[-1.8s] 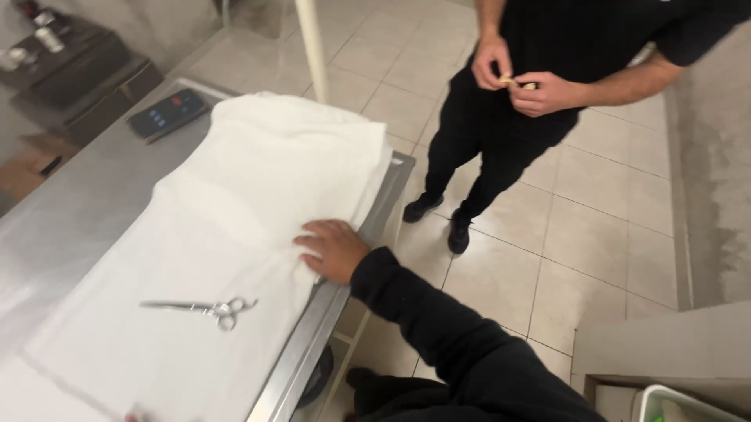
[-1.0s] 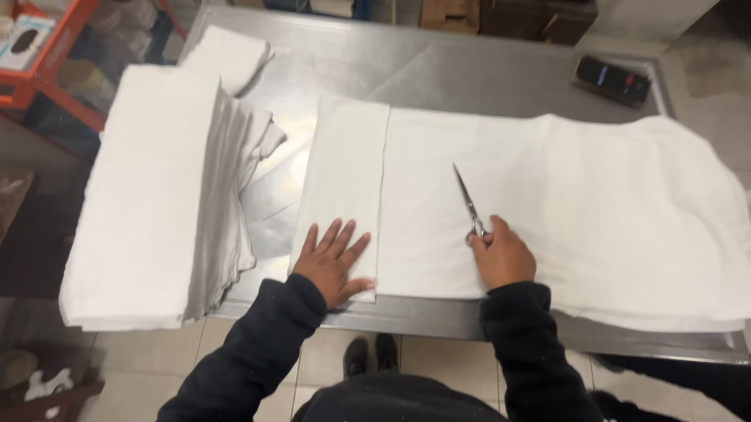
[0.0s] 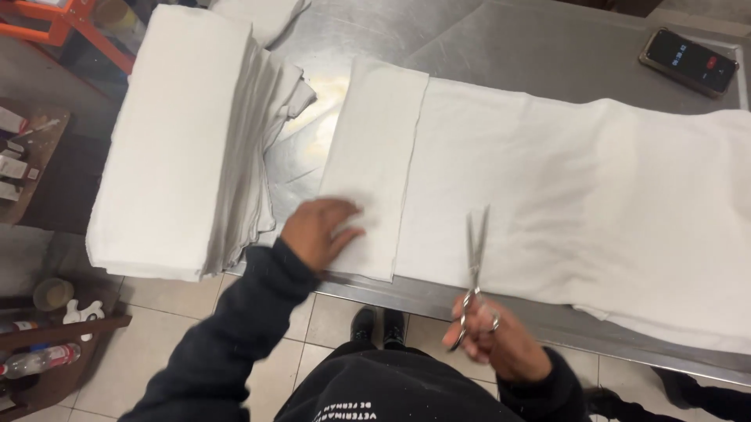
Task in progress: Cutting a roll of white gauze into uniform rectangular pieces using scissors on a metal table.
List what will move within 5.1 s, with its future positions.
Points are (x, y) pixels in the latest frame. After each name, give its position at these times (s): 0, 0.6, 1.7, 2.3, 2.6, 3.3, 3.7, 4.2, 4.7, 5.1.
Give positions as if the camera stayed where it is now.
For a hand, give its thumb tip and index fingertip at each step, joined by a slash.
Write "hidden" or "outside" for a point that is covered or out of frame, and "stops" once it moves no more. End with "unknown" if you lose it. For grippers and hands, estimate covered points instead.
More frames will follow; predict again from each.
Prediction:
silver metal scissors: (474, 279) (407, 331) (402, 318) (398, 314) (397, 312) (402, 299) (400, 300) stops
left hand: (360, 231)/(357, 211) (383, 270)/(383, 262) (379, 259)/(375, 264) (367, 291)/(393, 294) (379, 258)/(398, 270) (385, 261)/(410, 273) (386, 262)/(411, 274) (384, 262)/(399, 268) stops
right hand: (484, 308)/(460, 316) (411, 367)/(396, 378) (401, 342)/(390, 353) (403, 339)/(390, 353) (401, 338)/(388, 354) (403, 324)/(392, 345) (400, 323)/(392, 345) (396, 327)/(389, 347) (398, 317)/(387, 343) (394, 321)/(387, 344)

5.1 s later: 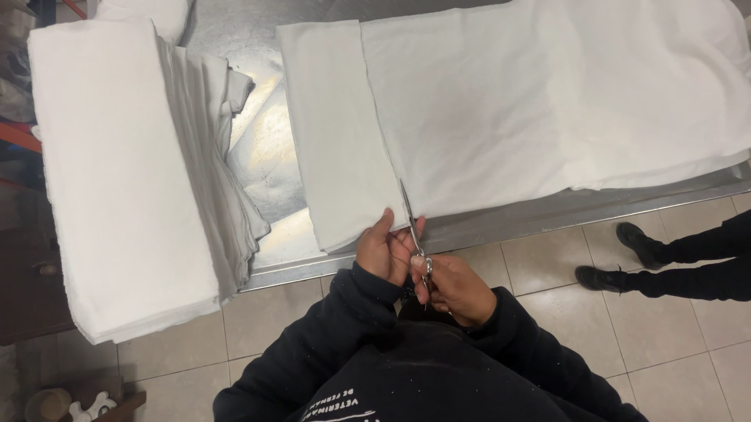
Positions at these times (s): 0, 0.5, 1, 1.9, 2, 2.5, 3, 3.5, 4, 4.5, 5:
silver metal scissors: (415, 238) (414, 227) (412, 232) (410, 214) (410, 214) (411, 205) (409, 196) (409, 184) (406, 167) (401, 154) (402, 144)
left hand: (384, 209)/(408, 213) (386, 211)/(410, 217) (381, 206)/(404, 210) (385, 214)/(417, 226) (387, 214)/(417, 224) (388, 217)/(409, 231) (393, 219)/(409, 224) (395, 219)/(410, 219) (396, 218)/(411, 212) (394, 217)/(409, 211) (397, 220)/(413, 217)
right hand: (419, 258)/(417, 282) (419, 241)/(418, 270) (418, 247)/(418, 272) (415, 226)/(415, 257) (417, 226)/(416, 256) (417, 215)/(414, 245) (415, 205)/(413, 235) (414, 192)/(413, 221) (410, 174)/(410, 202) (401, 159)/(402, 187) (402, 149)/(405, 178)

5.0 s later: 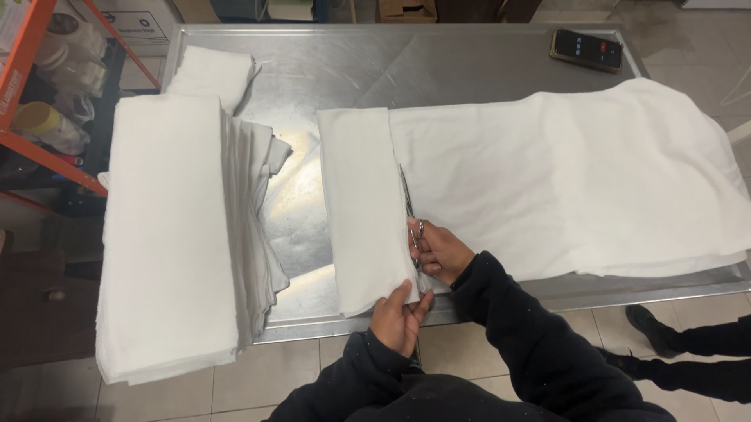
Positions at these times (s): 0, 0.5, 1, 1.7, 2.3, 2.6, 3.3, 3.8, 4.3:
silver metal scissors: (411, 213) (409, 205) (412, 194) (415, 191) (413, 173) (410, 176) (395, 170) (394, 169) (392, 159)
left hand: (403, 283)/(418, 281) (404, 284)/(419, 283) (408, 284)/(420, 281) (414, 288)/(429, 287) (416, 288)/(431, 290) (415, 285)/(434, 290) (421, 337)/(429, 285) (415, 327)/(425, 288) (410, 332)/(424, 296)
right hand: (411, 218)/(412, 244) (408, 210)/(411, 236) (410, 199)/(413, 226) (411, 189)/(412, 213) (409, 173)/(412, 200) (404, 179)/(412, 200) (389, 173)/(391, 195) (391, 173)/(391, 193) (391, 158)/(389, 181)

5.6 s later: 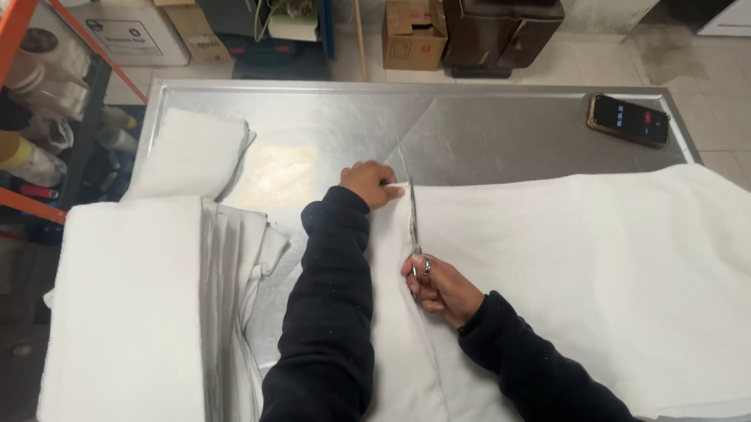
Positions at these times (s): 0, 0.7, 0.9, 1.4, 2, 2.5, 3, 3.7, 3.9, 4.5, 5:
silver metal scissors: (415, 240) (416, 236) (415, 234) (413, 219) (476, 214) (582, 279) (581, 298) stops
rectangular white gauze piece: (392, 305) (394, 300) (394, 301) (393, 303) (394, 308) (392, 338) (415, 382) (352, 361) (249, 364) (214, 356) (204, 350)
left hand: (400, 191)/(390, 188) (404, 180)/(404, 159) (402, 178)/(403, 155) (402, 181)/(402, 145) (404, 188)/(401, 152) (419, 237)/(421, 226) (468, 339)/(486, 324) outside outside outside outside
right hand: (416, 255)/(407, 274) (413, 255)/(407, 274) (413, 255)/(407, 273) (412, 242)/(409, 258) (474, 251)/(468, 249) (584, 310)/(604, 304) (442, 348)/(435, 275) outside/(220, 318) (223, 245)/(202, 215) (186, 223)/(193, 206) (177, 225)/(172, 223)

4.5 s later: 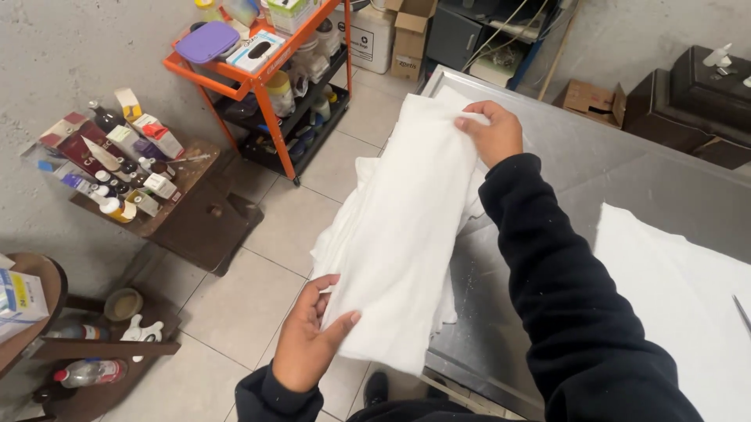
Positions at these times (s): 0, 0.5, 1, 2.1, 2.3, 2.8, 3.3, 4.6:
rectangular white gauze piece: (401, 232) (394, 225) (395, 220) (703, 291) (611, 296) (576, 288) (576, 285) (595, 282)
left hand: (357, 316)/(341, 279) (354, 307)/(322, 271) (353, 300)/(324, 265) (587, 370)/(589, 365) (586, 350)/(577, 341) (548, 353)/(538, 336) (561, 360)/(544, 336) (564, 373)/(550, 379)
right hand: (457, 122)/(462, 115) (446, 123)/(445, 120) (441, 121)/(438, 119) unknown

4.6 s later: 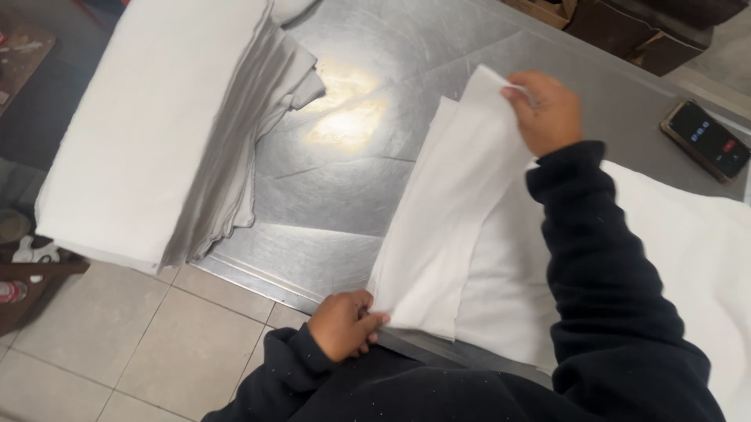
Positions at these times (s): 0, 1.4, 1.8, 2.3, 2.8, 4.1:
rectangular white gauze piece: (446, 217) (472, 205) stops
long white gauze sheet: (669, 275) (669, 275) (701, 274) (720, 266) (724, 262) (696, 258)
left hand: (387, 319)/(376, 324) (428, 299)/(404, 284) (508, 221)/(491, 160) (511, 210)/(490, 158) (515, 182)/(497, 135) (516, 186)/(498, 135)
right hand: (507, 91)/(513, 83) (533, 88)/(533, 85) (564, 145)/(573, 136) (564, 126)/(570, 132) (528, 124)/(524, 128) (536, 95)/(539, 96)

